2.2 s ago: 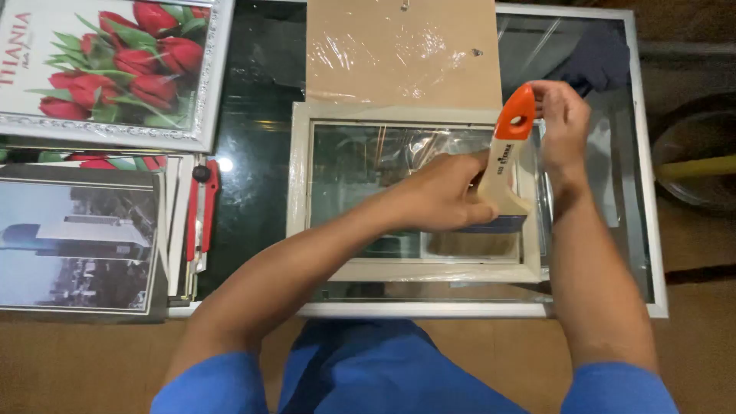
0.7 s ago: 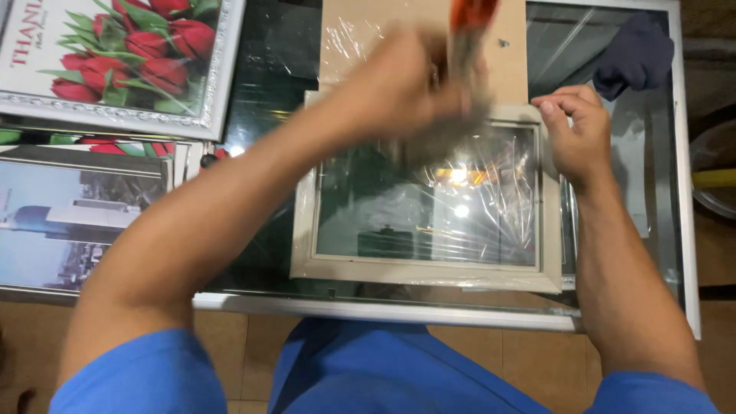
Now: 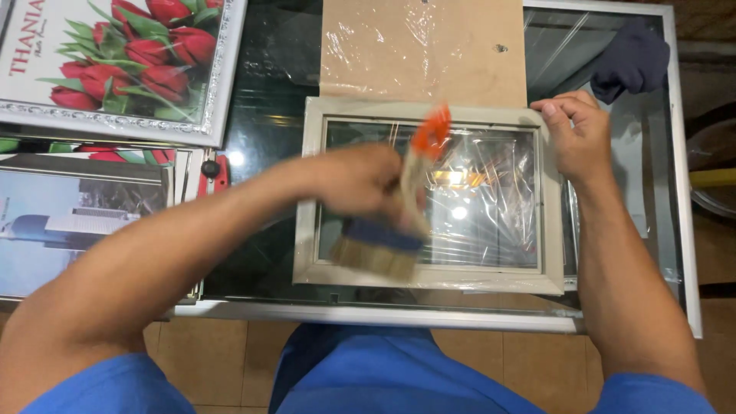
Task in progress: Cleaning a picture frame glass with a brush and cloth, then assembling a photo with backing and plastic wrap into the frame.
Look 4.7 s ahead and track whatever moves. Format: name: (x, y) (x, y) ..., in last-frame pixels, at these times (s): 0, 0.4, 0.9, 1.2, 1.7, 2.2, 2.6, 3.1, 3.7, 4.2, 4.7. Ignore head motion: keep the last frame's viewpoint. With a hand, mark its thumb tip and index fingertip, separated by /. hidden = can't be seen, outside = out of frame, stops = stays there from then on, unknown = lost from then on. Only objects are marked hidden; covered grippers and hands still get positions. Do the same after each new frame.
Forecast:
wide paintbrush with orange-tipped handle: (405, 201) (384, 162) (420, 80) (511, 131) (234, 122) (465, 160) (313, 166) (384, 204) (396, 126) (410, 39) (452, 57)
left hand: (403, 219)/(406, 214) (392, 194)/(399, 185) (438, 89)/(439, 62) (518, 134)/(511, 113) (255, 121)/(241, 101) (477, 166)/(470, 122) (340, 178)/(328, 155) (389, 212)/(392, 196) (383, 44)/(379, 39) (418, 54)/(431, 55) (464, 47)/(473, 51)
right hand: (545, 109)/(536, 108) (544, 110)/(536, 110) (563, 98)/(537, 107) (582, 95)/(546, 107) (567, 93)/(541, 105) (582, 91)/(544, 103) (573, 93)/(543, 103) stops

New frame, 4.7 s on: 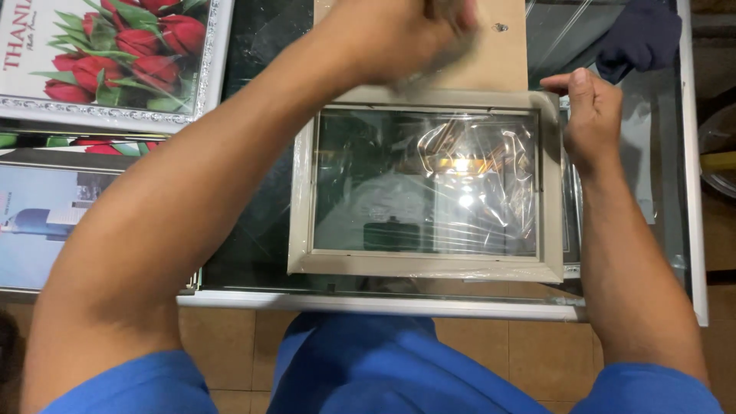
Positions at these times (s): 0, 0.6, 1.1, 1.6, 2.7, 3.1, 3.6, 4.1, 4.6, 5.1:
wide paintbrush with orange-tipped handle: (443, 34) (524, 151) (541, 185) (572, 204) (254, 119) (514, 179) (278, 184) (367, 224) (337, 122) (393, 76)
left hand: (455, 23)/(465, 27) (519, 180)/(506, 178) (523, 215)/(530, 203) (545, 222)/(572, 225) (275, 120)/(261, 108) (530, 176)/(531, 162) (295, 184)/(292, 171) (373, 226)/(374, 206) (358, 137)/(337, 134) (401, 79)/(403, 69)
right hand: (578, 73)/(546, 85) (581, 73)/(563, 98) (553, 97)/(548, 87) (605, 71)/(556, 83) (598, 70)/(553, 80) (578, 79)/(541, 86) (569, 80)/(542, 88) (569, 84)/(542, 91) (562, 83)/(536, 90) (567, 86)/(542, 93)

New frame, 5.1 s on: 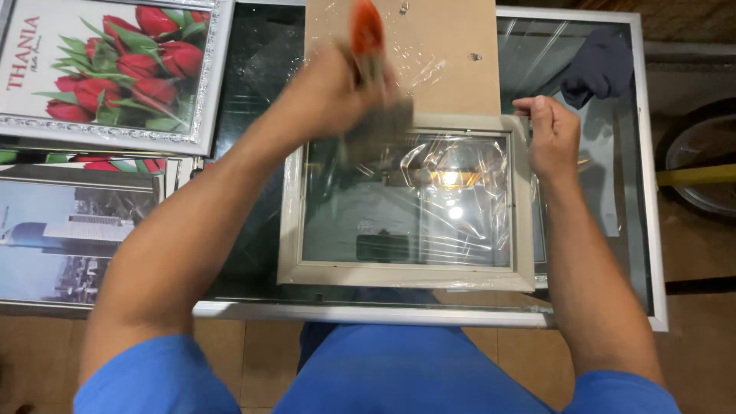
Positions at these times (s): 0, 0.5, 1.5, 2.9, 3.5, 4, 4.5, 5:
wide paintbrush with orange-tipped handle: (371, 92) (440, 60) (548, 179) (569, 193) stops
dark navy cloth: (599, 68) (599, 68) (599, 68) (387, 181) (471, 184) (340, 164) (312, 171) (442, 169)
cream picture frame with glass: (408, 198) (406, 200) (396, 197) (393, 200) (394, 201) (398, 202) stops
left hand: (381, 94)/(382, 85) (447, 84)/(442, 70) (393, 179)/(380, 137) (287, 117)/(284, 116) (290, 117)/(288, 115) stops
right hand: (538, 101)/(516, 107) (534, 103)/(513, 108) (507, 220)/(572, 155) (384, 200)/(393, 156) (475, 198)/(488, 164) (350, 183)/(343, 148) (316, 182)/(319, 142) (442, 182)/(458, 145)

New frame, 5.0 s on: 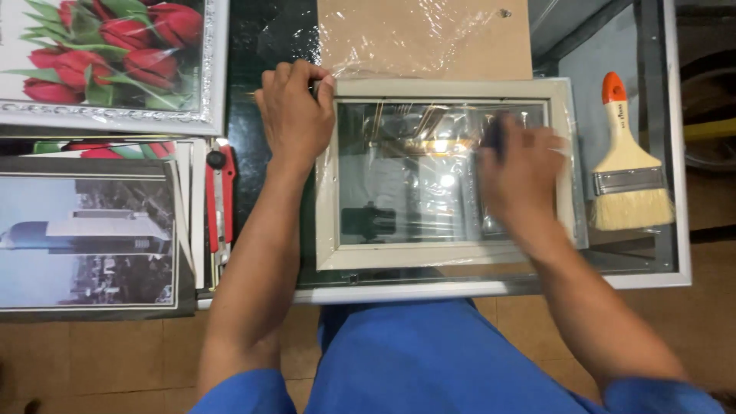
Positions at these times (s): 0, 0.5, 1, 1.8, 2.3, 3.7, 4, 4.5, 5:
dark navy cloth: (496, 138) (506, 167) (370, 172) (341, 128) (339, 117) (447, 207) (492, 172) (524, 152) (397, 137)
right hand: (486, 153)/(505, 113) (501, 190)/(509, 150) (358, 203)/(354, 156) (358, 137)/(343, 112) (349, 128)/(343, 116) (462, 221)/(440, 201) (488, 188)/(495, 157) (521, 167)/(531, 139) (403, 158)/(391, 124)

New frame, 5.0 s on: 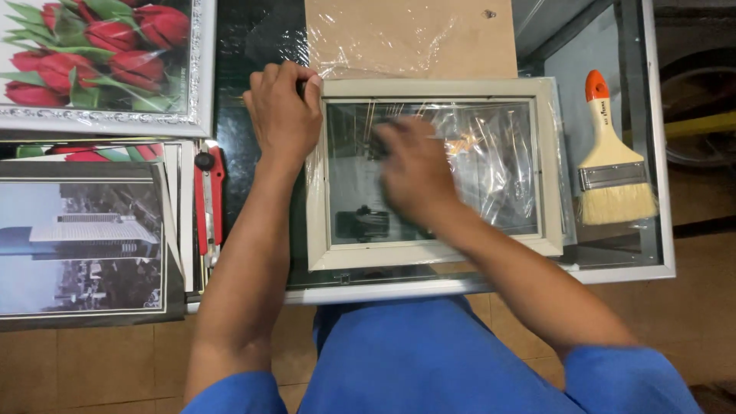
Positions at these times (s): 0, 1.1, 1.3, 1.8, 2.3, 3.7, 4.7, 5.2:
dark navy cloth: (384, 140) (381, 132) (331, 117) (427, 162) (438, 179) (427, 134) (471, 124) hidden
cream picture frame with glass: (432, 171) (433, 166) (432, 167) (439, 178) (439, 178) (414, 169) stops
left hand: (314, 80)/(310, 81) (313, 81)/(310, 81) (315, 81)/(309, 80) (321, 72)/(313, 58) (420, 171)/(434, 108) (486, 132)/(485, 108) (483, 148)/(483, 130) (407, 158)/(399, 138)
right hand: (391, 161)/(379, 128) (389, 150)/(377, 121) (341, 125)/(328, 109) (432, 157)/(434, 127) (460, 173)/(452, 153) (533, 98)/(536, 78) (526, 95)/(527, 81) (523, 90)/(528, 83)

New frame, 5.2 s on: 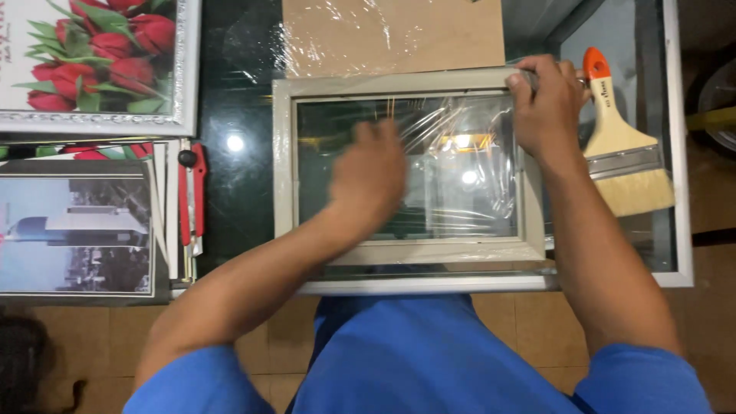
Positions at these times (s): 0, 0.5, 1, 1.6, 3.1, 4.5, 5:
dark navy cloth: hidden hidden hidden (337, 213) hidden (322, 180) hidden
left hand: (388, 155)/(379, 136) (399, 167)/(396, 149) (454, 177)/(454, 151) (304, 214)/(337, 214) (385, 142)/(377, 122) (331, 204)/(321, 184) (437, 173)/(443, 155)

